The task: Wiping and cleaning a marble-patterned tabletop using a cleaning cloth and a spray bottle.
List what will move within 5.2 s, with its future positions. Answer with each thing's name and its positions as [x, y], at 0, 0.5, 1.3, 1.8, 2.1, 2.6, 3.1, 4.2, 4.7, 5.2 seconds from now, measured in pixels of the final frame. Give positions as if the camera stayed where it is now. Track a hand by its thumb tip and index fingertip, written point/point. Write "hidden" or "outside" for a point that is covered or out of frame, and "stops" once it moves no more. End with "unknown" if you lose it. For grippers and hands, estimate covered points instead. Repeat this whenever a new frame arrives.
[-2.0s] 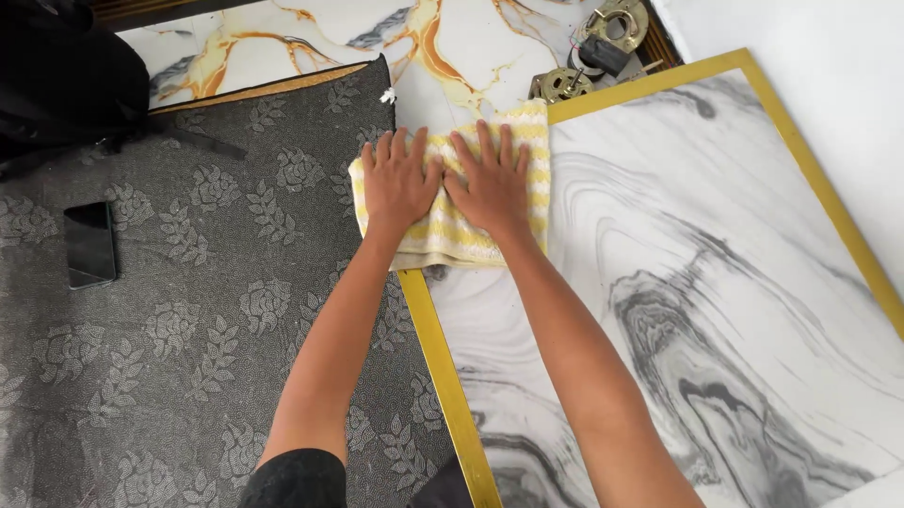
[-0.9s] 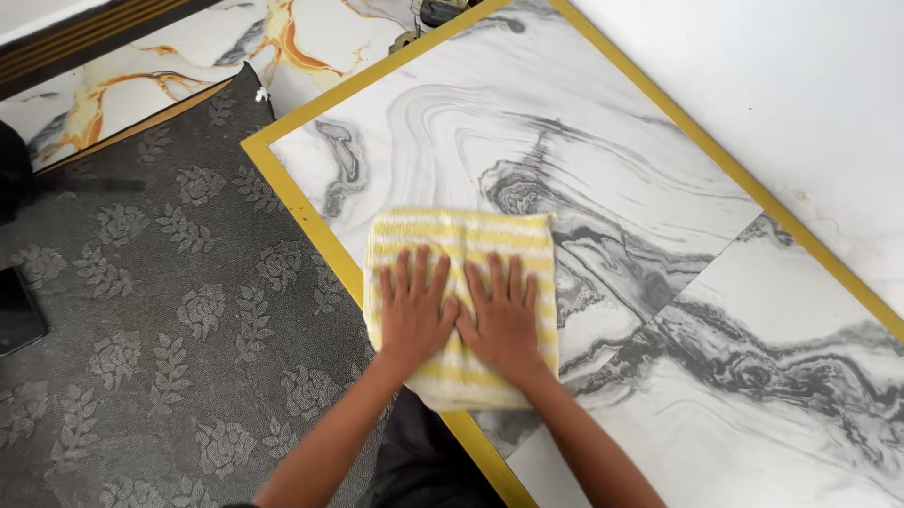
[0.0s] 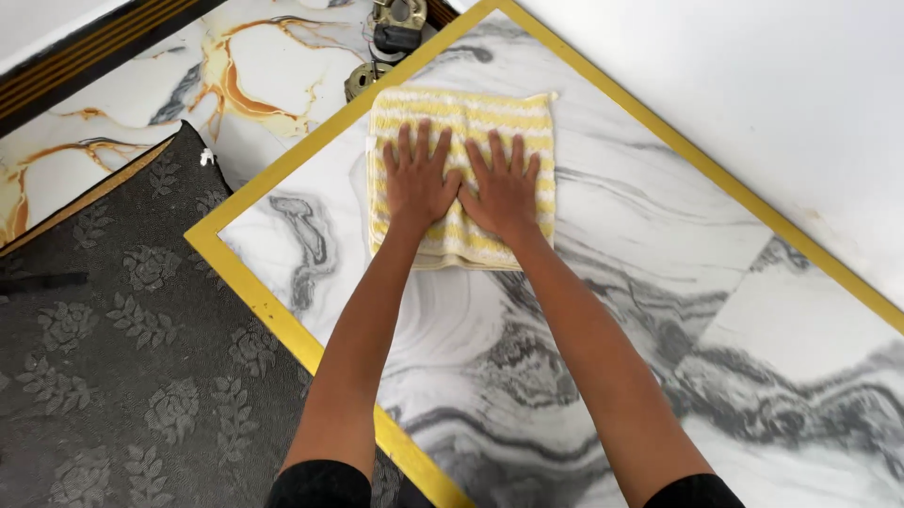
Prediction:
yellow and white striped cloth: [460, 179] [493, 410] [606, 343] [693, 211] [692, 223] [610, 477] [646, 483] [802, 328] outside outside
left hand: [458, 171]/[446, 128] [485, 408]/[480, 354] [606, 330]/[617, 286] [706, 189]/[719, 152] [695, 213]/[708, 172] [606, 476]/[629, 426] [648, 472]/[678, 431] [806, 318]/[831, 279] outside/[754, 494] outside
right hand: [460, 186]/[471, 139] [490, 420]/[505, 367] [606, 344]/[639, 307] [701, 202]/[740, 171] [693, 227]/[729, 192] [607, 486]/[646, 447] [645, 481]/[689, 451] [807, 328]/[864, 308] outside outside

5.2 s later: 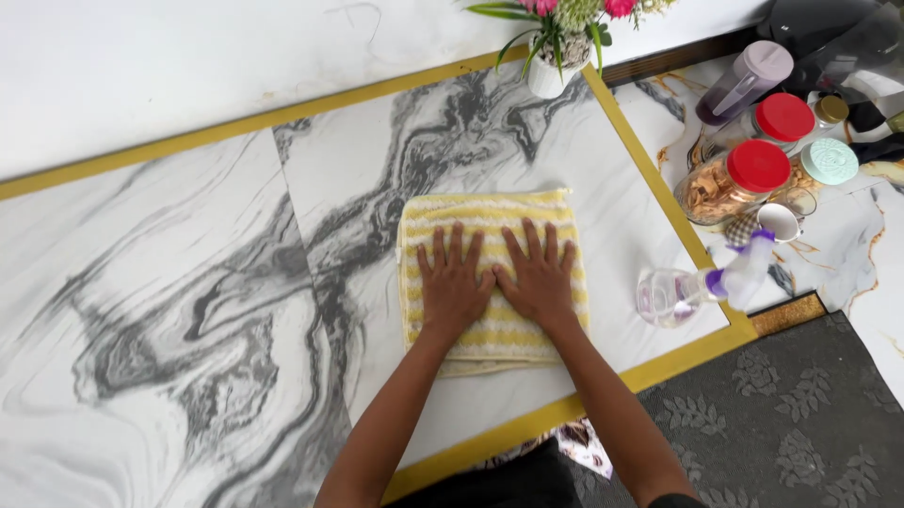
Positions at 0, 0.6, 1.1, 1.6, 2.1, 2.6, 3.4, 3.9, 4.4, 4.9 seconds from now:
yellow and white striped cloth: [493, 279] [467, 106] [470, 129] [518, 314] [558, 216] [571, 162] [518, 361] [482, 285] [437, 125] [422, 131]
left hand: [490, 273]/[478, 232] [462, 91]/[453, 64] [465, 128]/[457, 97] [516, 318]/[512, 272] [556, 206]/[555, 172] [572, 149]/[568, 122] [513, 372]/[509, 323] [473, 276]/[467, 238] [423, 112]/[413, 83] [409, 123]/[400, 97]
right hand: [497, 270]/[509, 229] [469, 89]/[478, 57] [469, 121]/[488, 88] [521, 310]/[552, 271] [555, 201]/[588, 169] [571, 142]/[596, 116] [519, 354]/[548, 312] [479, 268]/[497, 230] [429, 109]/[442, 79] [414, 120]/[426, 86]

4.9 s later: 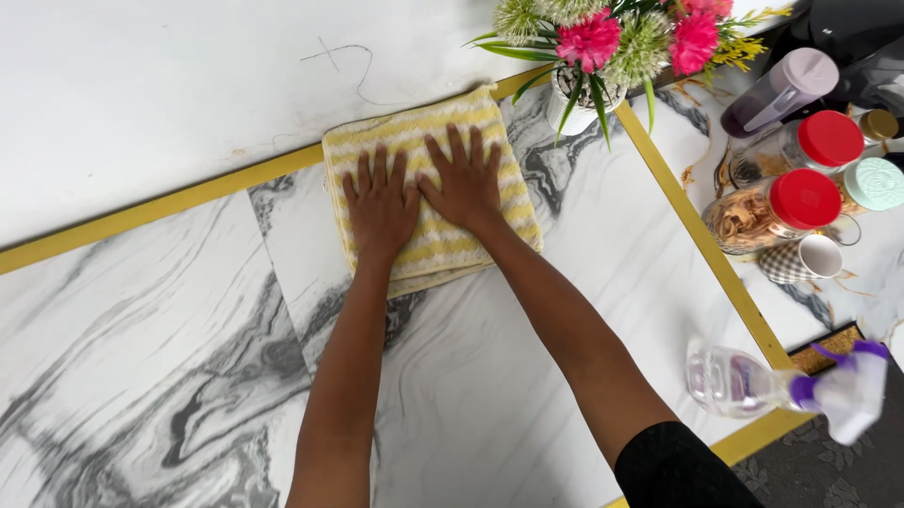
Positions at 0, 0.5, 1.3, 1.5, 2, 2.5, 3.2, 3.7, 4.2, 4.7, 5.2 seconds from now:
yellow and white striped cloth: [429, 190] [426, 485] [339, 361] [305, 302] [281, 262] [344, 497] outside [109, 369] [118, 421] outside outside
left hand: [413, 184]/[400, 151] [407, 489]/[379, 446] [303, 335]/[265, 299] [269, 270]/[225, 234] [249, 243]/[207, 208] [313, 498]/[272, 464] outside [43, 366]/outside [58, 429]/[0, 406] outside outside
right hand: [419, 179]/[430, 135] [415, 474]/[413, 419] [316, 338]/[302, 282] [275, 278]/[269, 221] [256, 246]/[249, 191] [337, 490]/[313, 434] outside/[246, 503] [73, 370]/[43, 314] [84, 427]/[53, 369] outside outside

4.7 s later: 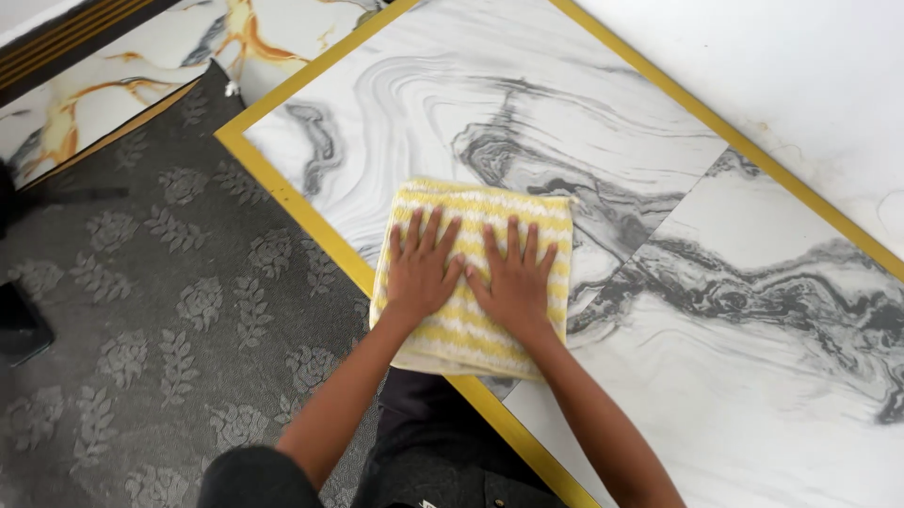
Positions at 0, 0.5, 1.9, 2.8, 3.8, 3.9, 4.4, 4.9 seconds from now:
yellow and white striped cloth: [475, 277] [441, 224] [407, 259] [338, 145] [441, 315] [441, 319] [444, 185] [455, 131]
left hand: [459, 259]/[456, 220] [425, 200]/[414, 161] [385, 255]/[358, 224] [302, 120]/[272, 93] [426, 303]/[405, 261] [429, 303]/[409, 261] [438, 161]/[425, 120] [441, 112]/[434, 80]
right hand: [469, 271]/[489, 227] [435, 216]/[445, 169] [397, 260]/[392, 216] [316, 129]/[308, 96] [437, 318]/[434, 275] [440, 321]/[437, 279] [444, 179]/[448, 141] [459, 124]/[467, 90]

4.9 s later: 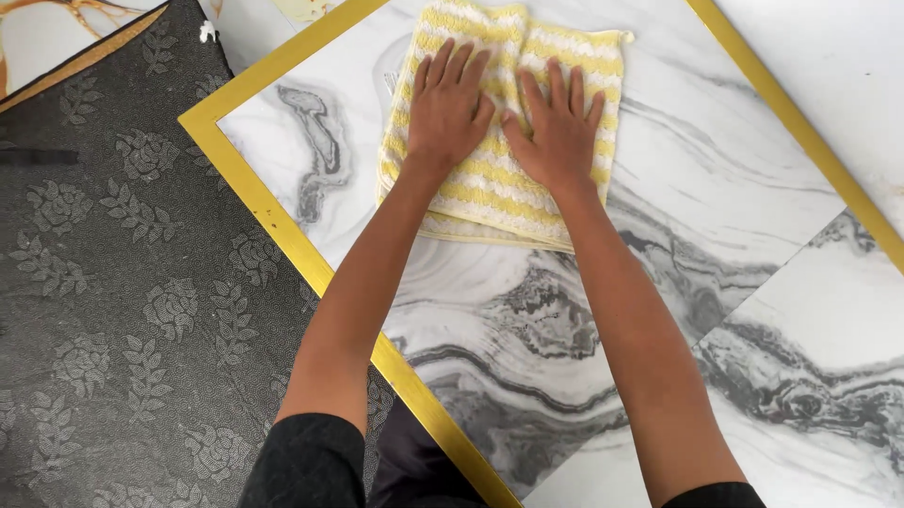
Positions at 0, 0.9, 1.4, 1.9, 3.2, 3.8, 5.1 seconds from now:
yellow and white striped cloth: [501, 127] [493, 255] [487, 262] [497, 252] [554, 125] [555, 354] [715, 154]
left hand: [486, 100]/[482, 53] [458, 338]/[456, 285] [425, 339]/[417, 332] [487, 289]/[479, 239] [548, 132]/[543, 79] [547, 386]/[552, 331] [722, 143]/[730, 94]
right hand: [509, 119]/[524, 72] [516, 279]/[531, 234] [519, 294]/[535, 248] [526, 294]/[542, 252] [553, 155]/[581, 104] [546, 396]/[576, 353] [715, 158]/[754, 121]

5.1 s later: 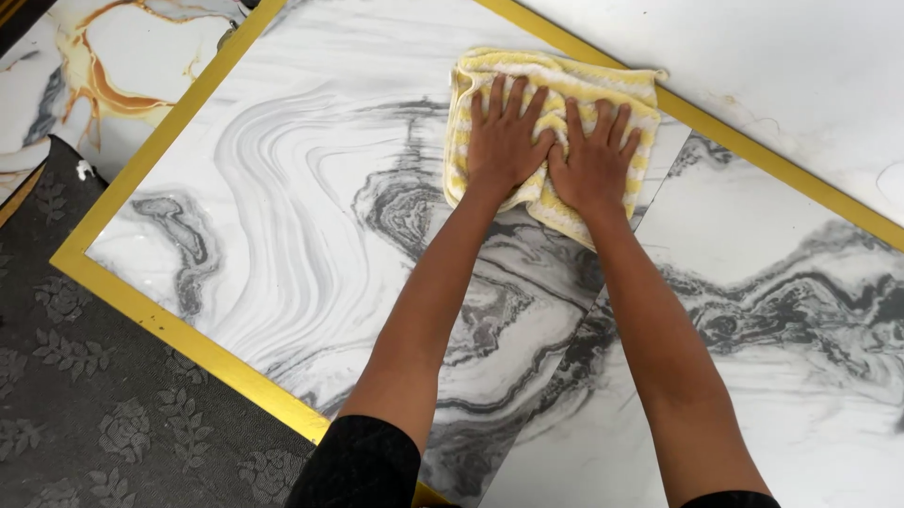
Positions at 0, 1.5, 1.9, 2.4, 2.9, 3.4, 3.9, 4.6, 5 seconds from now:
yellow and white striped cloth: [551, 141] [642, 311] [695, 195] [689, 243] [618, 465] [637, 494] [744, 343] [820, 249] [765, 367]
left hand: [550, 131]/[540, 84] [645, 311]/[662, 261] [704, 190]/[719, 143] [684, 255]/[700, 208] [606, 496]/[622, 438] outside/[659, 456] [748, 346]/[769, 309] [829, 244]/[850, 210] [756, 378]/[789, 338]
right hand: [552, 145]/[570, 101] [642, 321]/[682, 281] [693, 201]/[736, 165] [681, 266]/[717, 231] [603, 498]/[642, 456] outside/[678, 481] [753, 361]/[782, 331] [823, 253]/[869, 227] [755, 389]/[807, 365]

